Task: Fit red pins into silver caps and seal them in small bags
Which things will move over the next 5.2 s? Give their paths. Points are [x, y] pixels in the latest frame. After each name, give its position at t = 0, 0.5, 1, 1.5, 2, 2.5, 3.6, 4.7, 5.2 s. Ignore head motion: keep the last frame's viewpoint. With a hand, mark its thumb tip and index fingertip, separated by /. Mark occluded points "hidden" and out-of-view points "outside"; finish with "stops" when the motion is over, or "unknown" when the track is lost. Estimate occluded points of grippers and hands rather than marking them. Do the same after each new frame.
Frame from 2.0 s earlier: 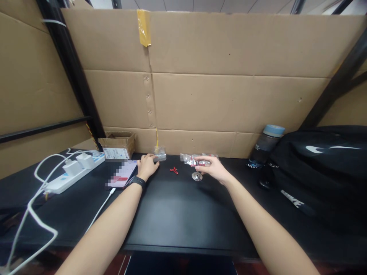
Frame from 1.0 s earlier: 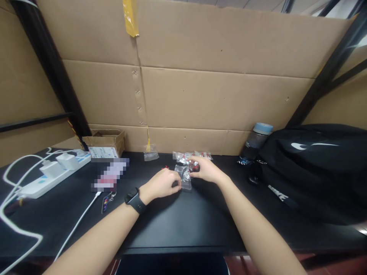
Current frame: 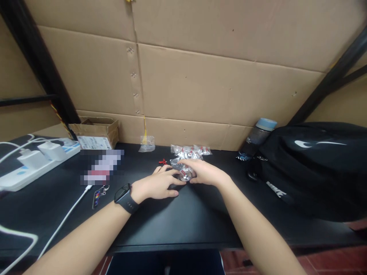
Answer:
small clear plastic bag: [179, 170] [182, 173] [180, 179] [181, 170] [180, 172] [179, 174] [180, 159] hidden hidden
silver cap with red pin: [186, 173] [183, 172] [184, 169] [184, 170] [181, 172] [181, 174] [181, 159] hidden hidden
left hand: [177, 195]/[187, 186] [175, 198]/[186, 187] [168, 175]/[176, 173] [177, 172]/[174, 174] [175, 171]/[171, 169] [175, 171]/[175, 175] [173, 163]/[172, 166] [163, 163]/[163, 162] [164, 159]/[164, 161]
right hand: [191, 182]/[178, 163] [185, 170]/[178, 158] [188, 173]/[186, 168] [189, 172]/[189, 172] [188, 171]/[190, 166] [182, 180]/[178, 173] [185, 163]/[184, 153] [189, 173]/[187, 166] [189, 171]/[186, 162]

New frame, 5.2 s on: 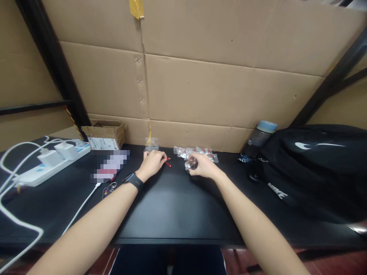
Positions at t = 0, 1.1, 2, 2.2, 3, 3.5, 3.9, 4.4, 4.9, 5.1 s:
round silver cap: [193, 163] [184, 156] [184, 155] [184, 155] [180, 156] [181, 156] [181, 158] [181, 158] [177, 160] [183, 168]
small red pin: [168, 160] [183, 158] [183, 158] [182, 159] [179, 156] [180, 157] [180, 158] [180, 158] [179, 159] [180, 165]
left hand: [167, 159]/[166, 161] [179, 156]/[181, 157] [179, 157]/[181, 157] [179, 157]/[180, 157] [178, 157]/[178, 157] [179, 157]/[178, 157] [179, 158]/[179, 158] [184, 165]/[181, 153] [180, 164]/[182, 157] [182, 167]/[183, 164]
right hand: [191, 171]/[188, 162] [186, 164]/[191, 152] [185, 165]/[190, 152] [184, 164]/[190, 153] [181, 161]/[181, 157] [182, 158]/[181, 159] [183, 158]/[181, 161] [183, 158]/[183, 162] [186, 157]/[185, 159] [184, 161]/[183, 163]

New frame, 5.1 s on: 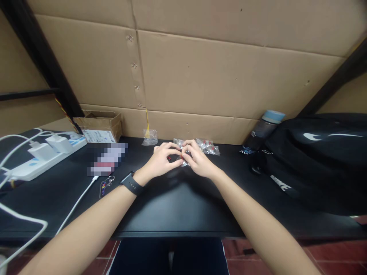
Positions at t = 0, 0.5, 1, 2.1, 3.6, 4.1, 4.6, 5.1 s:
round silver cap: [183, 160] [180, 174] stops
round silver cap: [190, 161] [192, 161] [193, 160] [192, 153] [182, 148] [181, 148] [182, 145] [181, 148]
small red pin: [180, 157] [182, 171] stops
small red pin: hidden hidden [168, 158] [175, 152] [176, 149] [175, 149] [177, 148] [177, 147]
left hand: [182, 160]/[183, 157] [177, 168]/[183, 161] [170, 158]/[170, 159] [173, 152]/[178, 148] [177, 148]/[177, 144] [175, 150]/[177, 146] [179, 150]/[176, 144] [178, 148]/[178, 147]
right hand: [184, 153]/[183, 156] [191, 170]/[188, 162] [192, 167]/[189, 161] [190, 162]/[186, 150] [180, 158]/[186, 144] [179, 158]/[184, 145] [185, 156]/[188, 142] [185, 155]/[187, 143]

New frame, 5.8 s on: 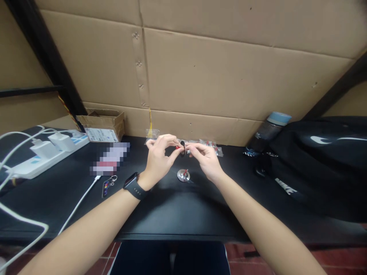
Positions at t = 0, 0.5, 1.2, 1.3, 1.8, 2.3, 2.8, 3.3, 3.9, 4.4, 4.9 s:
round silver cap: [183, 175] [183, 175] [183, 175] [183, 175] [183, 175] [184, 175] [187, 159] [187, 153] [185, 153] [186, 153] [186, 150]
round silver cap: [184, 148] [185, 153] [182, 158] [182, 158] [176, 161] [173, 165] [180, 158] [182, 151] stops
small red pin: [185, 173] [185, 173] [185, 173] [185, 173] [186, 173] [185, 172] [189, 157] [189, 153] stops
small red pin: [181, 149] [182, 151] [183, 157] [183, 157] [177, 158] [173, 162] [177, 156] [179, 149] stops
left hand: [181, 148]/[179, 143] [184, 150]/[179, 146] [183, 164]/[187, 146] [183, 163]/[186, 145] [178, 158]/[183, 148] [171, 161]/[172, 166] [177, 156]/[178, 148] [182, 150]/[176, 144] stops
right hand: [188, 150]/[186, 149] [185, 153]/[184, 154] [189, 157]/[188, 158] [189, 157]/[188, 158] [187, 170]/[184, 167] [188, 172]/[185, 174] [192, 157]/[191, 160] [187, 151]/[188, 153] [186, 153]/[183, 146] [186, 155]/[183, 144] [183, 158]/[183, 142]

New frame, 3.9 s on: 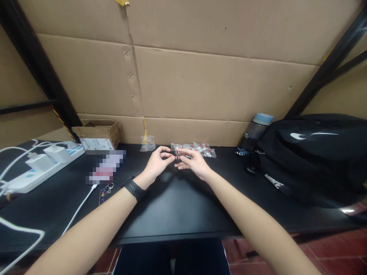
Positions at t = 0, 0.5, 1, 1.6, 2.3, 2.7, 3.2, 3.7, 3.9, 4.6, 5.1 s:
round silver cap: [178, 157] [179, 156] [178, 154] [184, 156] [286, 157] [283, 170] [201, 168] [195, 173] [194, 175] stops
round silver cap: [175, 157] [176, 157] [175, 155] [172, 153] [171, 156] [172, 156] [175, 158] [171, 172] [170, 172] [142, 156] [169, 170]
small red pin: [180, 156] [181, 155] [181, 155] hidden hidden [265, 194] stops
small red pin: [173, 156] [174, 157] [172, 155] [170, 153] [169, 156] [169, 156] [173, 157] [171, 168] [170, 168] hidden hidden
left hand: [175, 157]/[170, 152] [176, 157]/[171, 152] [175, 155]/[169, 151] [171, 152]/[164, 147] [169, 154]/[165, 148] [169, 153]/[166, 147] [173, 156]/[169, 150] [169, 169]/[174, 168] [169, 168]/[174, 169] [147, 152]/[148, 152] [165, 168]/[170, 171]
right hand: [179, 157]/[176, 150] [179, 159]/[176, 148] [176, 161]/[176, 146] [177, 162]/[177, 149] [276, 165]/[281, 159] [279, 174]/[286, 170] [204, 175]/[204, 163] [195, 181]/[194, 173] [194, 181]/[193, 174] stops

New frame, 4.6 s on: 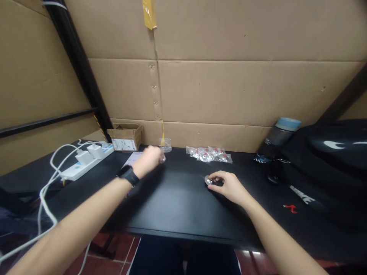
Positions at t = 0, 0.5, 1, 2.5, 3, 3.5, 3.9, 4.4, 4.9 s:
round silver cap: [209, 180] [212, 182] [225, 162] [197, 177] [198, 180] [191, 184] [190, 183] [184, 187] [185, 174]
round silver cap: [162, 159] [186, 174] [183, 174] [166, 171] [166, 171] [166, 171] [166, 171] [166, 171] hidden
small red pin: [290, 208] [290, 208] [290, 208] hidden [266, 201] [202, 169] [201, 169] [203, 171] [200, 172]
small red pin: hidden hidden [182, 170] [166, 168] [166, 168] [166, 168] [166, 168] [166, 168] hidden
left hand: [166, 155]/[167, 155] [182, 171]/[186, 175] [183, 171]/[187, 174] [187, 178]/[197, 173] [199, 185]/[202, 179] [191, 191]/[196, 177] [191, 190]/[196, 180] [182, 195]/[187, 184] [192, 183]/[191, 180]
right hand: [211, 188]/[209, 182] [212, 187]/[210, 182] [227, 165]/[226, 159] [293, 204]/[277, 192] [273, 197]/[260, 194] [205, 171]/[201, 170] [205, 172]/[203, 171] [205, 172]/[202, 173] [201, 173]/[199, 173]

